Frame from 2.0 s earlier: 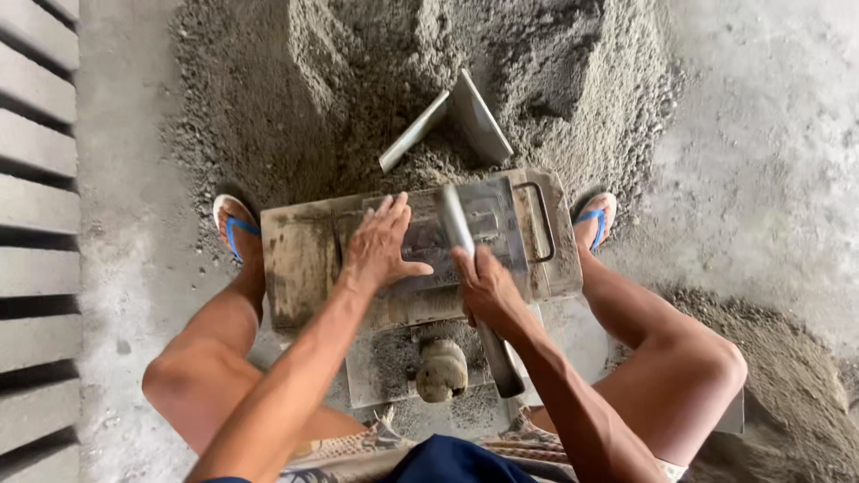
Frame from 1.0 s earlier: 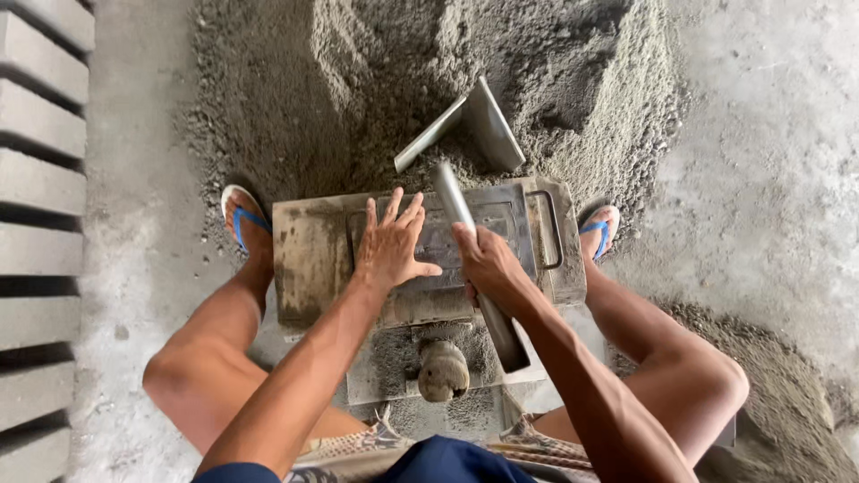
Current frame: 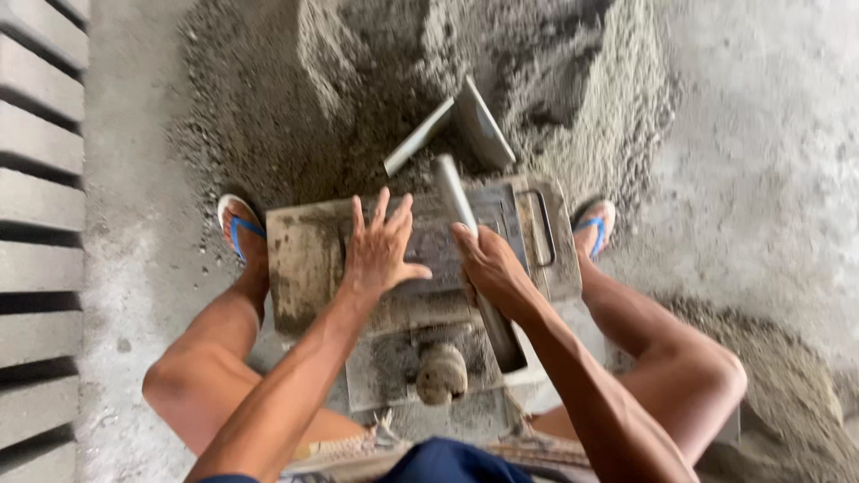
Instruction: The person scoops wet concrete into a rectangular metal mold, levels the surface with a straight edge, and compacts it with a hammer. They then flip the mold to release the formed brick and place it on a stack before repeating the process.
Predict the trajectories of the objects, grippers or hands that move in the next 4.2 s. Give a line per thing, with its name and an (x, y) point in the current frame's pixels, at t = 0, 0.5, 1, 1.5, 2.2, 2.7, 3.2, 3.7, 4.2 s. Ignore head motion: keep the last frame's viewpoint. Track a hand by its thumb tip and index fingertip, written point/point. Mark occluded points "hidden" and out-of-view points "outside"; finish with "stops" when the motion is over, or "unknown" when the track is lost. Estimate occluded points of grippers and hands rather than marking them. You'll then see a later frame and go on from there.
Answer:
steel pipe: (479, 264) (470, 261) (474, 280) (469, 281) (569, 256) (547, 244) (545, 237) stops
rectangular metal mold with handles: (440, 241) (440, 241) (440, 241) (440, 241) (445, 247) (444, 249) (459, 284) (444, 274) (461, 387)
metal mold lid with raised grip: (436, 239) (436, 239) (436, 239) (436, 239) (445, 247) (443, 248) (460, 286) (444, 277) (461, 390)
left hand: (433, 277)/(409, 215) (432, 280)/(409, 220) (430, 282)/(407, 221) (432, 280)/(408, 221) (342, 219)/(345, 239) (338, 216)/(347, 242) (356, 288)/(361, 315) (395, 198)/(376, 199) (351, 352)/(354, 377)
right hand: (458, 224)/(459, 254) (451, 228)/(453, 253) (462, 259)/(459, 279) (461, 254)/(460, 280) (561, 230)/(562, 253) (567, 259)/(575, 258) (525, 210)/(522, 206) (550, 298)/(544, 293) (563, 327)/(559, 353)

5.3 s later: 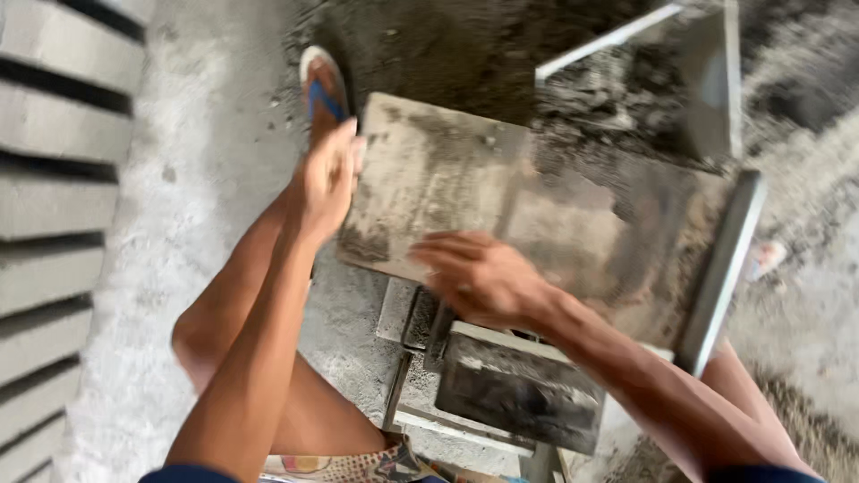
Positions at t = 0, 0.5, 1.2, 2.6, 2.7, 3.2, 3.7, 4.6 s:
metal mold lid with raised grip: (518, 396) (518, 396) (518, 396) (432, 184) (408, 172) (400, 203) stops
fresh concrete brick: (517, 352) (517, 352) (517, 352) (517, 352) (517, 352) (517, 352) (521, 376) hidden
left hand: (352, 150)/(357, 123) (262, 60)/(257, 31) (439, 126)/(452, 111) (451, 219)/(430, 176) (426, 209)/(409, 182) (457, 238)/(440, 245) (442, 297)/(448, 304) unknown
right hand: (432, 281)/(412, 259) (369, 174)/(350, 130) (521, 172)/(512, 136) (482, 195)/(484, 129) (452, 174)/(448, 118) (621, 285)/(605, 292) (611, 370)/(579, 358) unknown

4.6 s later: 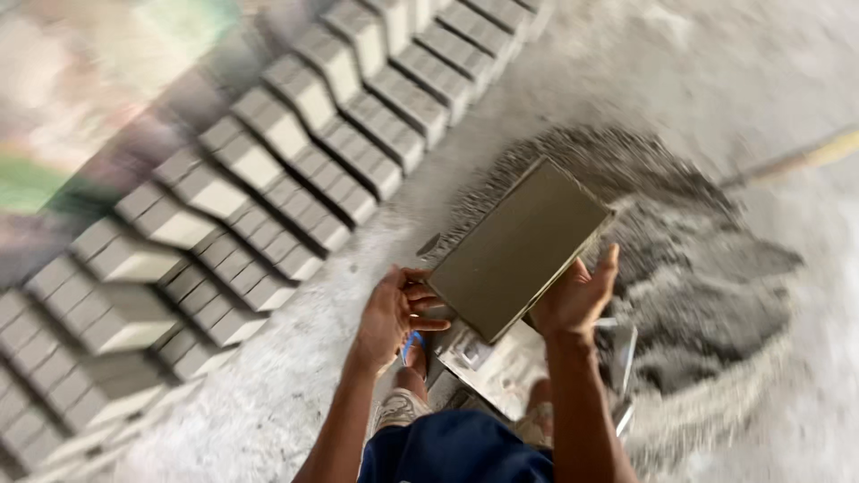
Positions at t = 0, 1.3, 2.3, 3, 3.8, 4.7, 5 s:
fresh concrete brick: (519, 250) outside (172, 337) (181, 334) (34, 363) hidden hidden
black rectangular base plate: hidden hidden (190, 357) (199, 354) (80, 426) outside (538, 449)
left hand: (394, 264)/(429, 273) outside (111, 339)/(135, 334) (128, 343)/(146, 340) (34, 402)/(65, 388) (416, 451)/(418, 437) (522, 399)/(516, 384)
right hand: (614, 252)/(551, 224) outside (239, 342)/(240, 319) (247, 325)/(241, 319) (70, 382)/(136, 363) outside outside

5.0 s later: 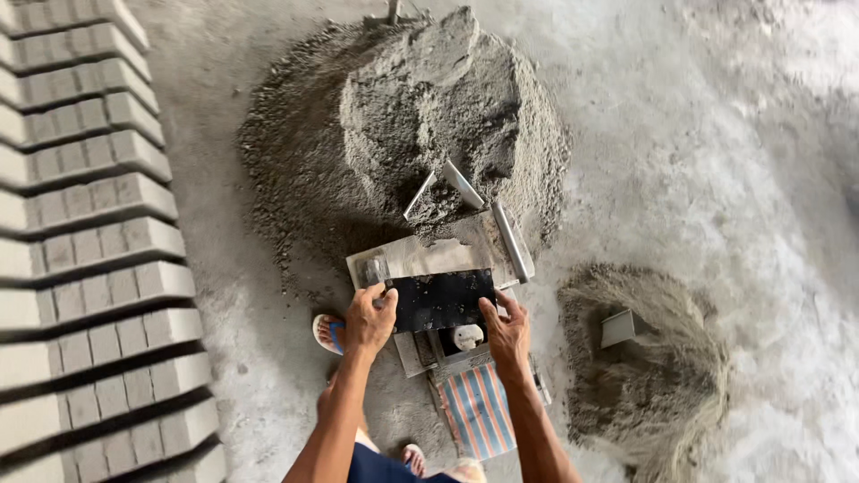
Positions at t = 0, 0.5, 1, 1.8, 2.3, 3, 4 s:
rectangular metal mold with handles: (459, 343) (459, 343) (459, 343) (459, 343) (459, 343) (471, 340) (459, 248)
black rectangular base plate: (442, 301) (473, 246) (471, 258) (453, 256) stops
left hand: (394, 291)/(386, 287) (440, 244)/(423, 241) (464, 263)/(438, 256) (444, 263)/(416, 258) (441, 307)/(441, 297) (425, 335)/(421, 344) (396, 232)/(395, 235)
right hand: (482, 298)/(494, 290) (507, 241)/(517, 236) (489, 257)/(497, 245) (478, 249)/(481, 241) (496, 302)/(487, 293) (510, 321)/(514, 322) (501, 215)/(502, 220)

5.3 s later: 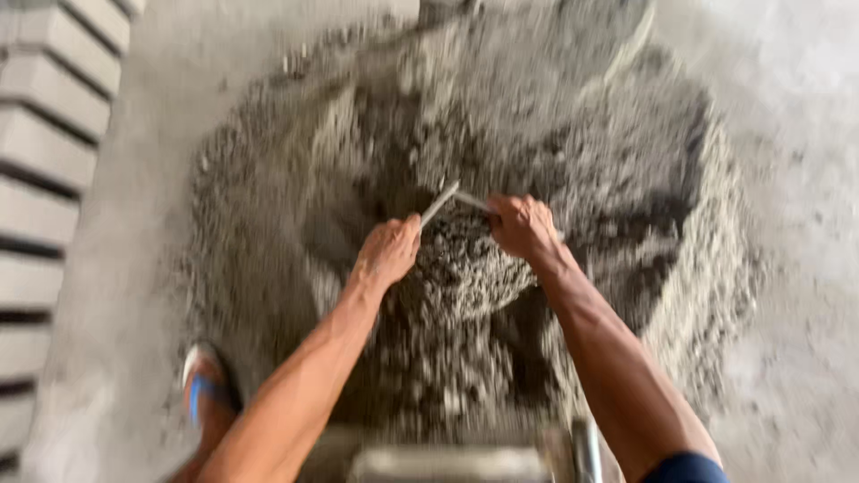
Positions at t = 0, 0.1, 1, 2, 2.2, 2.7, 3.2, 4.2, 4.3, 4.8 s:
flat scooping board: (429, 212) (424, 249) (394, 325) (403, 436) (415, 449) outside (350, 401) outside outside outside
flat scooping board: (483, 205) (482, 239) (510, 317) (569, 436) outside outside (434, 423) outside outside outside
left hand: (414, 238)/(412, 234) (411, 276)/(409, 274) (395, 348)/(391, 339) outside/(390, 478) (391, 476)/(388, 474) outside (347, 430)/(337, 402) outside outside outside
right hand: (494, 219)/(488, 215) (491, 256)/(487, 252) (503, 327)/(496, 335) outside outside outside (458, 423)/(449, 408) outside outside outside

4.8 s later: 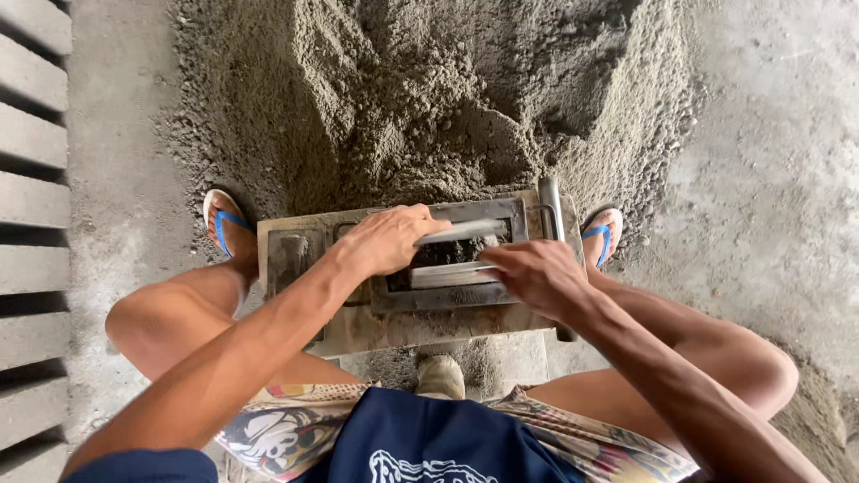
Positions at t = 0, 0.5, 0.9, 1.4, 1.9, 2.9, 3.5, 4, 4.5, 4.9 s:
steel pipe: (554, 231) (554, 231) (554, 231) (554, 231) (554, 231) (554, 231) (554, 231) (554, 231) (549, 249) (589, 219)
flat scooping board: (450, 232) (325, 222) (428, 101) (410, 125) stops
flat scooping board: (463, 275) (567, 218) (480, 100) (490, 120) stops
wooden tamper block with handle: hidden hidden hidden hidden hidden (174, 380) (503, 207) (480, 209) (449, 237) (451, 240)
left hand: (408, 245)/(441, 226) (322, 239)/(313, 228) (418, 131)/(411, 123) (338, 235)/(339, 249) (216, 240)/(223, 237) (180, 381)/(161, 374) (552, 229)/(531, 179) (526, 215)/(502, 176) (506, 260)/(483, 218) (499, 264)/(480, 225)
right hand: (506, 265)/(498, 266) (556, 228)/(564, 243) (488, 127)/(496, 119) (544, 224)/(548, 222) (492, 170)/(496, 183) (108, 313)/(119, 304) (666, 210)/(656, 211) (580, 209)/(574, 203) (544, 241)/(555, 241) (580, 214)/(573, 223)

